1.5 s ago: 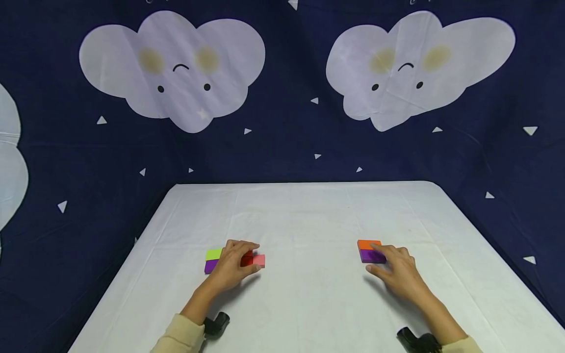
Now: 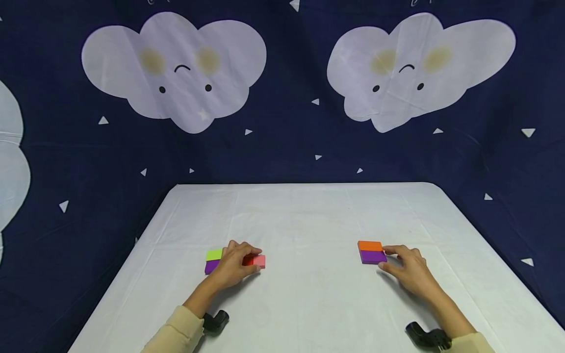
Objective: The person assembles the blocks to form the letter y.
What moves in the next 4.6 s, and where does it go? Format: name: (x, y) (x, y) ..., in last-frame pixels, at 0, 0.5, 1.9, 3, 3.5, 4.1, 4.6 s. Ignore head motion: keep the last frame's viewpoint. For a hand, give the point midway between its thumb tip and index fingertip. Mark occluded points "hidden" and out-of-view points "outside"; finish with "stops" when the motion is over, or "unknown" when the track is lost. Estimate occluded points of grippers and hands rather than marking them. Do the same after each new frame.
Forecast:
small pink block: (260, 261) (259, 262) (259, 262) (261, 261) (266, 259) (276, 259) (284, 259)
purple rectangular block: (373, 257) (371, 258) (369, 258) (366, 259) (356, 258) (344, 256) (336, 254)
left hand: (260, 262) (260, 262) (260, 263) (262, 261) (267, 260) (277, 261) (284, 261)
right hand: (383, 257) (381, 258) (378, 260) (376, 259) (366, 257) (352, 257) (343, 253)

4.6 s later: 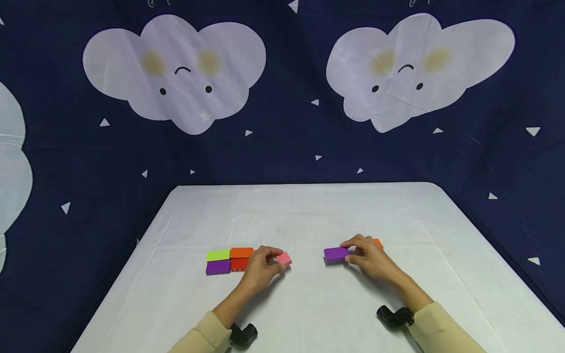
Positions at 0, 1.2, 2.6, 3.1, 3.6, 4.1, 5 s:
small pink block: (284, 260) (296, 261) (298, 264) stops
purple rectangular block: (336, 254) (321, 254) (317, 255) stops
left hand: (285, 261) (297, 264) (297, 265) (296, 263) (297, 264) stops
right hand: (344, 253) (328, 252) (323, 251) (324, 251) (322, 252) stops

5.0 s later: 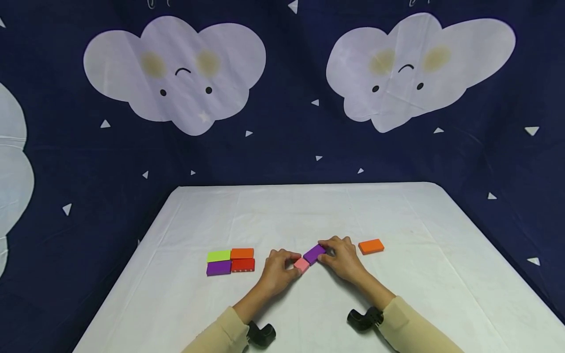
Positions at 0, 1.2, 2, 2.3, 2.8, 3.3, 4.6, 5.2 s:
left hand: (301, 264) (303, 264) (304, 264) (302, 261) (304, 257) (309, 255) (313, 257) (313, 257)
right hand: (319, 251) (317, 249) (318, 249) (321, 246) (333, 242) (347, 240) (370, 239) (373, 244)

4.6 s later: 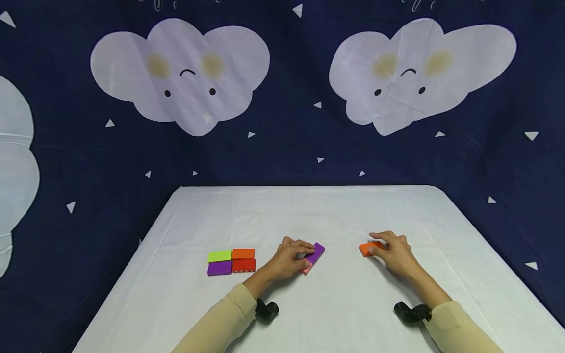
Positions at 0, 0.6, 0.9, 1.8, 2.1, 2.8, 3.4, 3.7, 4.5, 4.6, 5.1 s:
orange rectangular block: (371, 249) (371, 249) (372, 249) (361, 243) (354, 241) (339, 240) (332, 242) stops
right hand: (371, 242) (374, 246) (376, 248) (366, 243) (358, 240) (342, 239) (336, 240) (335, 240) (339, 238) stops

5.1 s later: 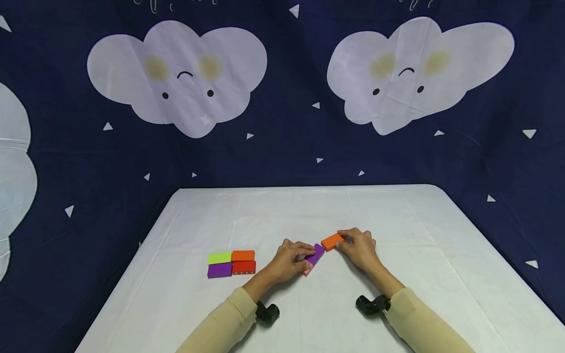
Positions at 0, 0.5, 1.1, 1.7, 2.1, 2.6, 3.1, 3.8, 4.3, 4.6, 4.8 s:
left hand: (314, 260) (314, 260) (314, 259) (314, 260) (315, 259) (314, 257) (299, 252) (275, 250) (248, 250) (229, 250) (216, 250)
right hand: (339, 238) (335, 236) (331, 235) (330, 235) (330, 235) (331, 233) (323, 243) (315, 250) stops

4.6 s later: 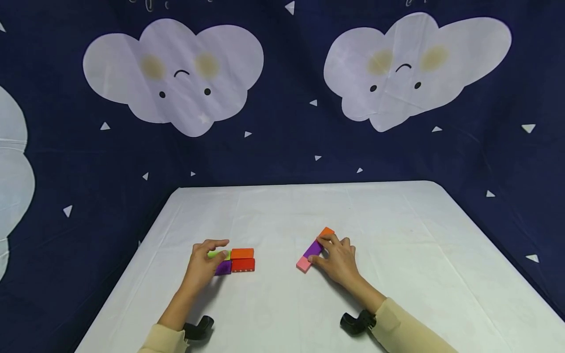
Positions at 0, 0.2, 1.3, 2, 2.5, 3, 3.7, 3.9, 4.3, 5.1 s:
lime green rectangular block: (220, 255) (220, 255) (219, 257) (214, 256) (224, 246) (248, 242) (271, 246) (276, 250) (282, 254) (285, 255)
left hand: (228, 248) (215, 249) (211, 259) (208, 256) (216, 246) (241, 240) (264, 243) (269, 246) (277, 250) (281, 252)

